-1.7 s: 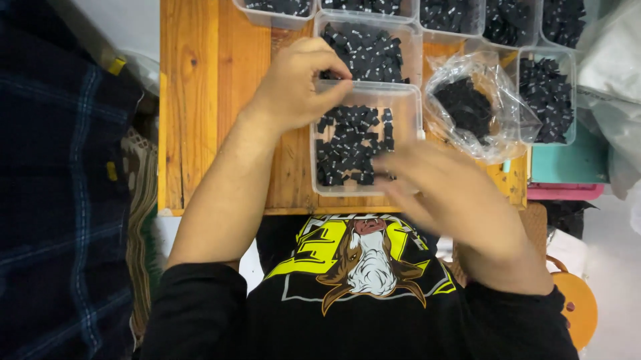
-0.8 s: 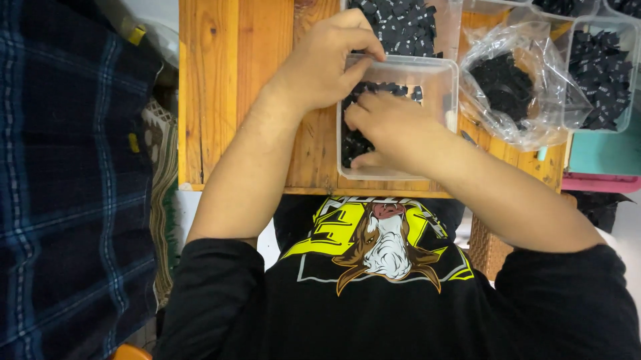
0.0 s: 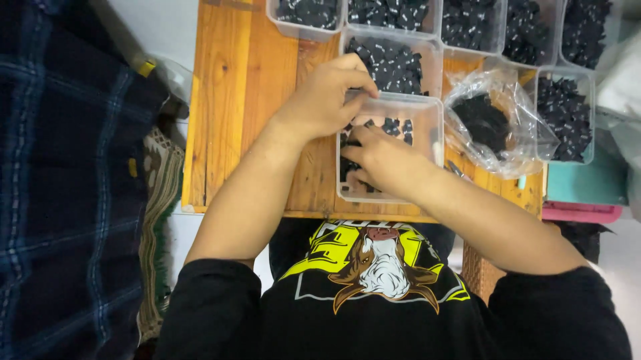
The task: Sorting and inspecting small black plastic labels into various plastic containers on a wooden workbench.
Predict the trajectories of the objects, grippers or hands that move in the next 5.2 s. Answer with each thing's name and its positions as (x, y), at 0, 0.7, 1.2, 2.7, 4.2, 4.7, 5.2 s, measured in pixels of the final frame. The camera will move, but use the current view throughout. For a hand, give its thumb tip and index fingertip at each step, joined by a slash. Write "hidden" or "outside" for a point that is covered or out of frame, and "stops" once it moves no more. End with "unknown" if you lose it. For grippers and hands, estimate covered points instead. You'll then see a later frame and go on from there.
left hand: (363, 96)/(376, 101) (391, 109)/(392, 104) (388, 120)/(392, 117) (511, 114)/(503, 117) (393, 106)/(397, 95) (392, 100)/(395, 96) (392, 115)/(397, 98)
right hand: (359, 175)/(348, 156) (411, 128)/(413, 111) (406, 125)/(408, 109) (390, 143)/(379, 137) (405, 114)/(409, 102) (407, 115)/(411, 105) (401, 121)/(408, 112)

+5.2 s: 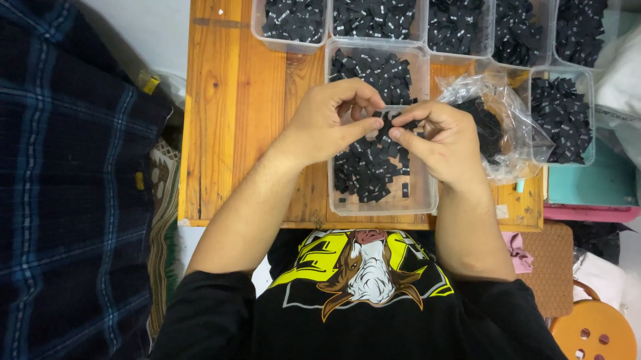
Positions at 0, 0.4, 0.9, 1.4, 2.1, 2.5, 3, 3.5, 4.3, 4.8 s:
left hand: (381, 127)/(384, 110) (380, 114)/(381, 106) (374, 82)/(378, 71) (364, 94)/(360, 101) (384, 113)/(377, 119) (367, 84)/(363, 91) (382, 127)/(377, 132) (372, 118)/(368, 123) (385, 126)/(381, 128) (379, 120)/(373, 125)
right hand: (393, 131)/(398, 122) (393, 131)/(397, 123) (393, 123)/(402, 121) stops

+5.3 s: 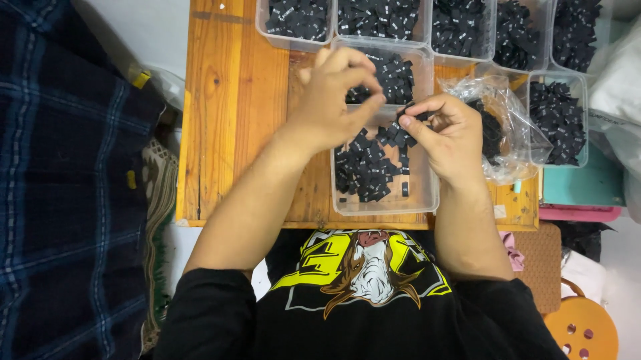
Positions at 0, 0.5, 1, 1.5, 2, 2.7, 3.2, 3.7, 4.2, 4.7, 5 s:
left hand: (385, 99)/(380, 99) (396, 128)/(385, 132) (381, 98)/(379, 96) (402, 136)/(388, 138) (387, 120)/(383, 124) (392, 132)/(389, 128) (393, 125)/(393, 129) (384, 103)/(379, 104) (391, 132)/(384, 139) (379, 87)/(377, 84) (390, 118)/(396, 118)

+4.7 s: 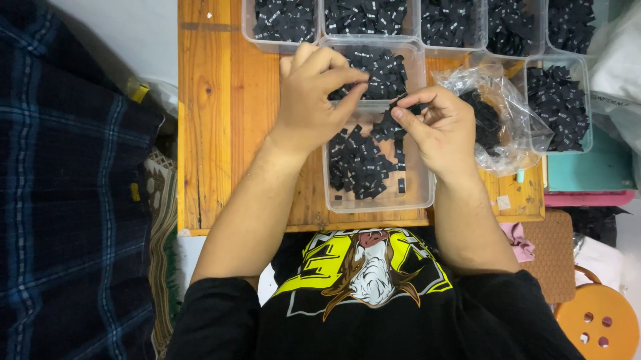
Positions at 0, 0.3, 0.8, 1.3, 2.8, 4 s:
left hand: (368, 86)/(366, 82) (382, 116)/(388, 116) (378, 118)/(378, 118) (383, 117)/(381, 118) (379, 120)/(373, 120) (379, 119)/(383, 117)

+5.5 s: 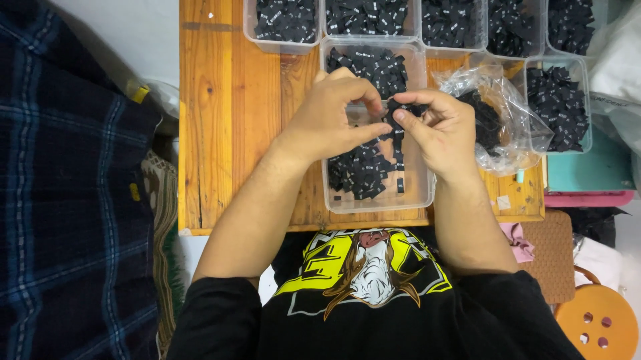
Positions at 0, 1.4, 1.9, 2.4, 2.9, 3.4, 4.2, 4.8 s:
bunch of small black labels: (406, 109) (403, 116) (404, 111) (404, 113) (403, 115) (404, 113) (403, 110) (392, 108)
left hand: (390, 129)/(378, 118) (387, 113)/(385, 108) (384, 105)/(381, 105) (393, 114)/(390, 104) (378, 88)/(372, 95) (385, 106)/(391, 92) (382, 107)/(380, 108) (379, 103)/(376, 108)
right hand: (394, 113)/(399, 99) (387, 120)/(393, 106) (390, 116)/(398, 93) (385, 114)/(398, 82) (384, 117)/(394, 82) (387, 114)/(398, 86) (387, 113)/(392, 87) (387, 117)/(388, 103)

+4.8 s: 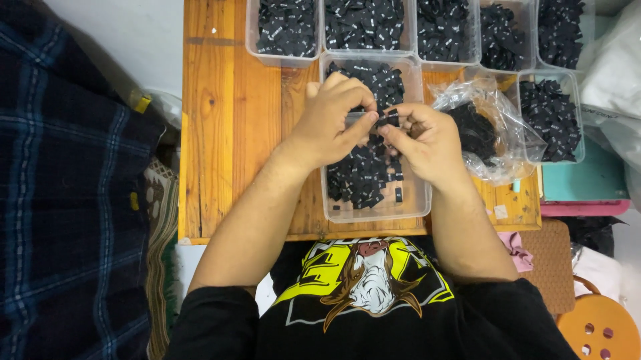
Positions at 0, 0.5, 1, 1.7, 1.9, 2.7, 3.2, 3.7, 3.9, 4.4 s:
bunch of small black labels: hidden hidden hidden hidden hidden hidden (362, 170) (379, 130) (380, 128) (386, 138)
left hand: (377, 114)/(373, 119) (370, 101)/(370, 108) (386, 124)/(382, 121) (387, 127)/(377, 125) (381, 124)/(373, 129) (370, 98)/(373, 94) (356, 87)/(367, 78) (356, 108)/(362, 114) (362, 129)/(361, 121) (356, 119)/(356, 123)
right hand: (384, 127)/(385, 114) (378, 130)/(381, 131) (377, 128)/(381, 138) (378, 130)/(392, 120) (373, 135)/(399, 123) (357, 157)/(373, 127) (366, 177)/(351, 165) (370, 134)/(368, 128) (377, 129)/(378, 124) (374, 142)/(375, 138)

